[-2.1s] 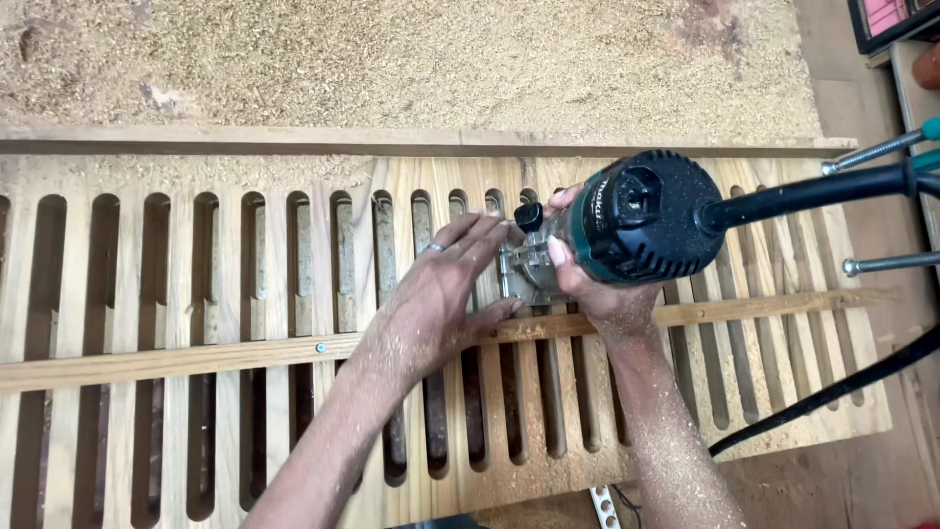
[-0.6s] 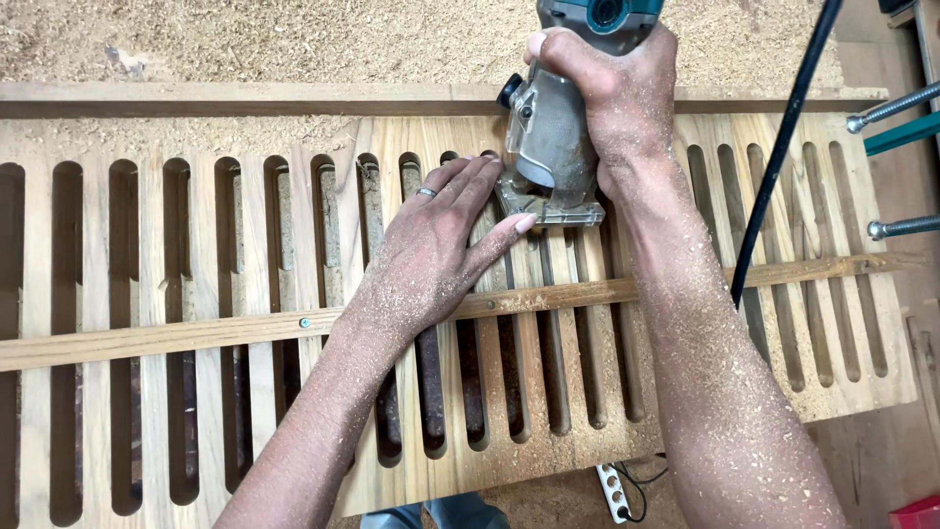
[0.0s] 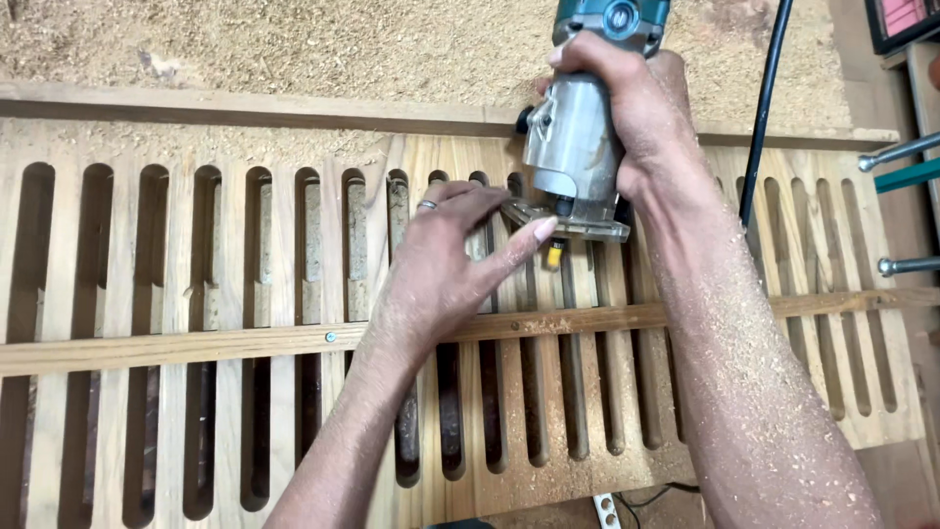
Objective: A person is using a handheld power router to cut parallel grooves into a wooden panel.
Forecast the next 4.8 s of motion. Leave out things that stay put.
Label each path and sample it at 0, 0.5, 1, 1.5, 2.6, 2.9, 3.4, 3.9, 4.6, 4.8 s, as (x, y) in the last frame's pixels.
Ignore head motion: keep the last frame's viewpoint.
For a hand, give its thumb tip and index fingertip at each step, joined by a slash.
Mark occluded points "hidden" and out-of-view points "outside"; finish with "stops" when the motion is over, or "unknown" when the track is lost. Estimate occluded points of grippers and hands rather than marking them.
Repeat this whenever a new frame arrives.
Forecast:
teal and black handheld power router: (592, 91) (576, 74) (584, 88) (600, 121) (601, 192) (608, 186) (608, 186) (605, 157) (590, 119) (595, 115)
left hand: (546, 228)/(515, 198) (531, 230)/(500, 185) (517, 253)/(494, 187) (515, 276)/(496, 192) (507, 296)/(491, 226) (505, 284)/(487, 219) (510, 282)/(482, 213) (499, 270)/(484, 208) (510, 281)/(484, 207) (528, 288)/(490, 204)
right hand: (553, 56)/(559, 55) (538, 52)/(548, 40) (531, 66)/(551, 50) (541, 110)/(563, 83) (532, 196)/(552, 165) (546, 197)/(569, 152) (540, 190)/(571, 144) (540, 166)/(567, 123) (527, 122)/(552, 92) (528, 129)/(560, 88)

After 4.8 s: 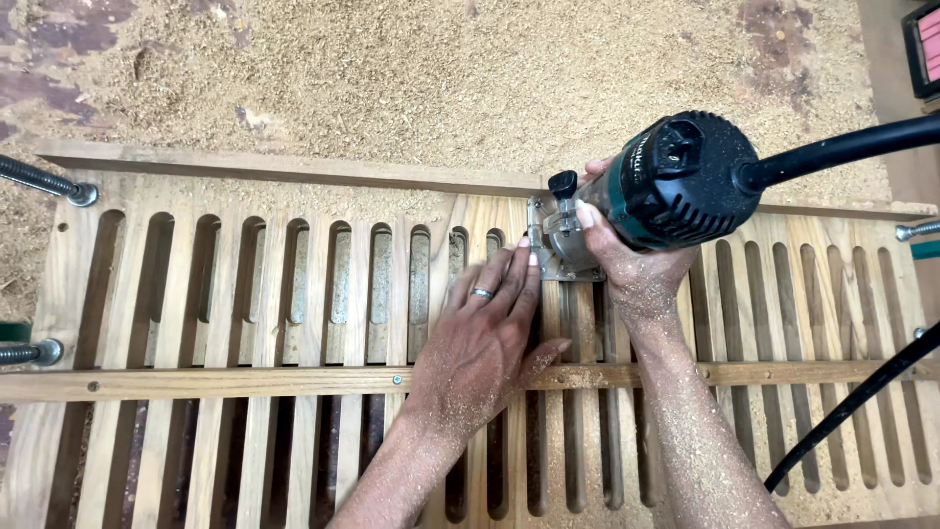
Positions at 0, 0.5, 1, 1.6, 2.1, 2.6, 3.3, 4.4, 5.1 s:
teal and black handheld power router: (643, 195) (643, 216) (655, 280) (654, 232) (643, 285) (650, 308) (647, 329) (630, 211) (635, 283)
left hand: (571, 345)/(539, 263) (553, 392)/(545, 277) (570, 394)/(554, 327) (568, 409)/(563, 368) (521, 376)/(543, 259) (525, 365)/(546, 270) (566, 403)/(534, 273) (564, 410)/(536, 272) (528, 359)/(540, 318)
right hand: (581, 203)/(613, 170) (581, 230)/(624, 187) (588, 292)/(635, 243) (586, 252)/(623, 208) (575, 299)/(602, 251) (583, 318)/(620, 268) (573, 333)/(612, 279) (565, 230)/(596, 193) (671, 276)/(609, 245)

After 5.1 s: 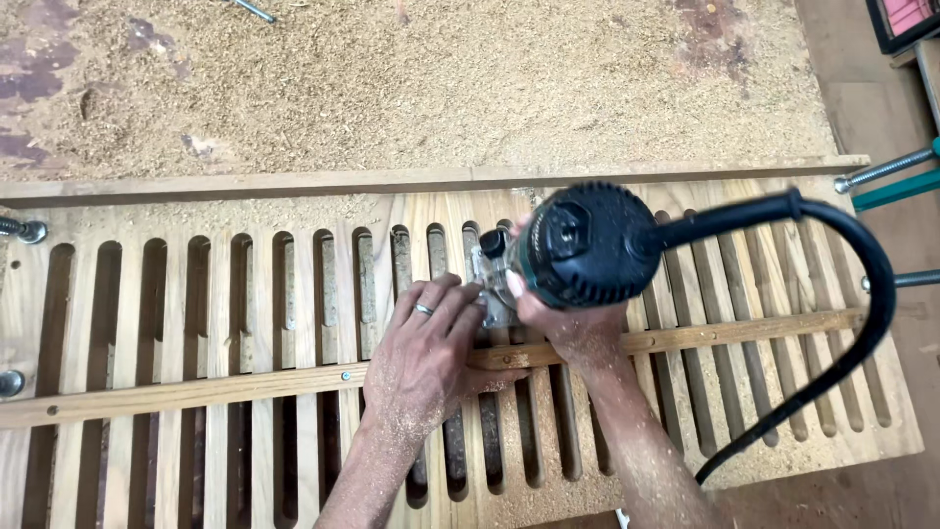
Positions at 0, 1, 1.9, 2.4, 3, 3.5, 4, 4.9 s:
teal and black handheld power router: (567, 253) (570, 289) (566, 212) (563, 181) (572, 230) (580, 272) (564, 207) (541, 175)
left hand: (477, 338)/(483, 297) (530, 381)/(474, 329) (545, 382)/(470, 264) (541, 376)/(475, 260) (527, 362)/(479, 265) (498, 336)/(494, 266) (508, 319)/(497, 236) (512, 288)/(499, 237)
right hand: (596, 242)/(537, 219) (580, 296)/(540, 247) (514, 229)/(556, 171) (507, 201)/(539, 160) (517, 253)/(575, 216) (517, 296)/(542, 239) (507, 235)/(594, 190) (506, 152)/(528, 149)

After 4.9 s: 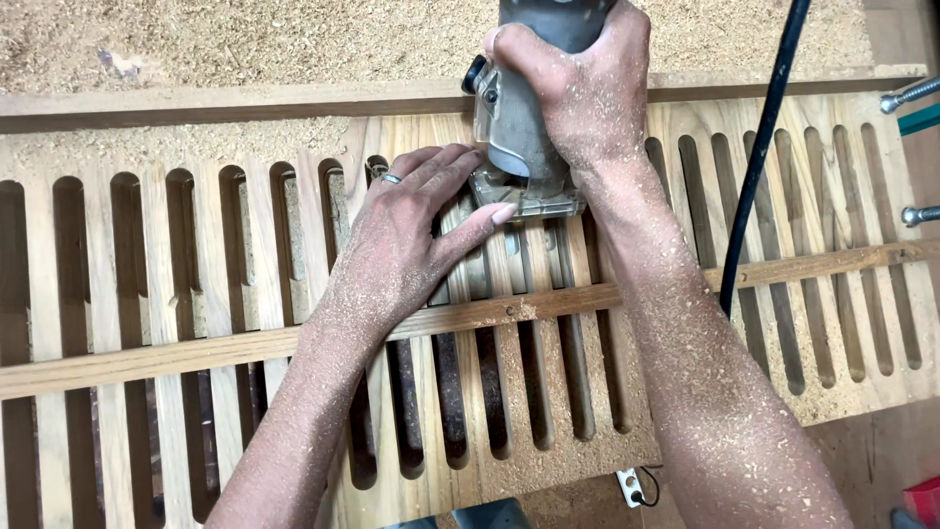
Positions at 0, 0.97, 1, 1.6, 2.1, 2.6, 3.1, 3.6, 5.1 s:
teal and black handheld power router: (543, 66) (526, 22) (517, 22) (469, 31) (484, 47) (506, 54) (517, 57) (553, 87) (547, 148)
left hand: (508, 212)/(492, 154) (500, 217)/(449, 106) (490, 208)/(444, 106) (446, 187)/(439, 151) (462, 208)/(441, 161) (469, 228)/(448, 165) (467, 240)/(444, 170) (468, 257)/(447, 172) (458, 250)/(437, 187)
right hand: (499, 35)/(527, 31) outside outside outside (438, 7)/(474, 8) (449, 21)/(485, 12) (450, 46)/(481, 20) (469, 116)/(505, 42) (475, 166)/(500, 107)

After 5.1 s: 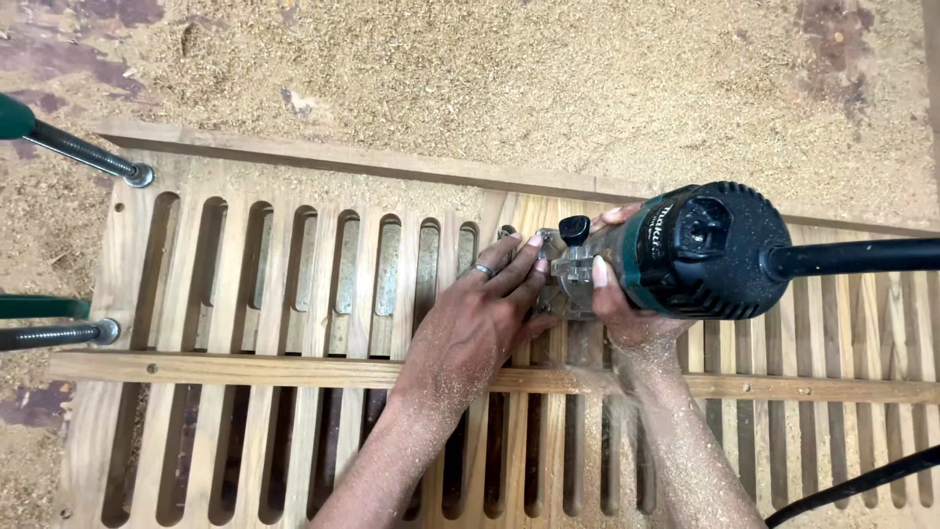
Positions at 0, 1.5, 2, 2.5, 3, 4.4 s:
teal and black handheld power router: (664, 257) (650, 248) (660, 265) (658, 274) (663, 248) (674, 315)
left hand: (556, 323)/(546, 263) (588, 430)/(560, 284) (600, 434)/(560, 301) (562, 402)/(566, 315) (607, 429)/(598, 369) (548, 414)/(555, 285)
right hand: (596, 259)/(632, 216) (593, 278)/(648, 226) (587, 299)/(661, 244) (591, 304)/(664, 253) (598, 279)/(664, 235) (590, 326)/(652, 283)

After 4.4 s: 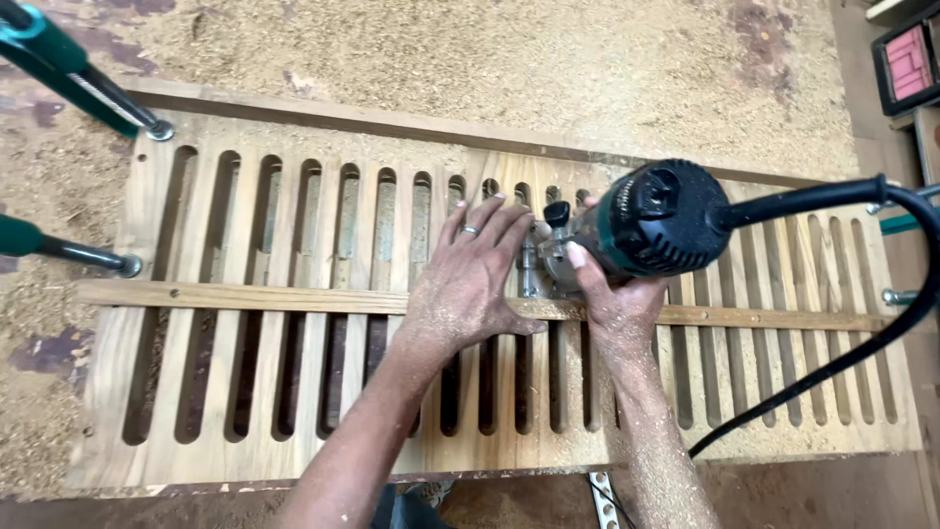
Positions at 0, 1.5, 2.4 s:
teal and black handheld power router: (632, 229) (626, 163) (603, 155)
left hand: (530, 335)/(531, 219) (528, 299)/(529, 215) (577, 342)/(538, 233)
right hand: (562, 241)/(611, 203) (569, 174)/(603, 146) (553, 188)/(613, 153)

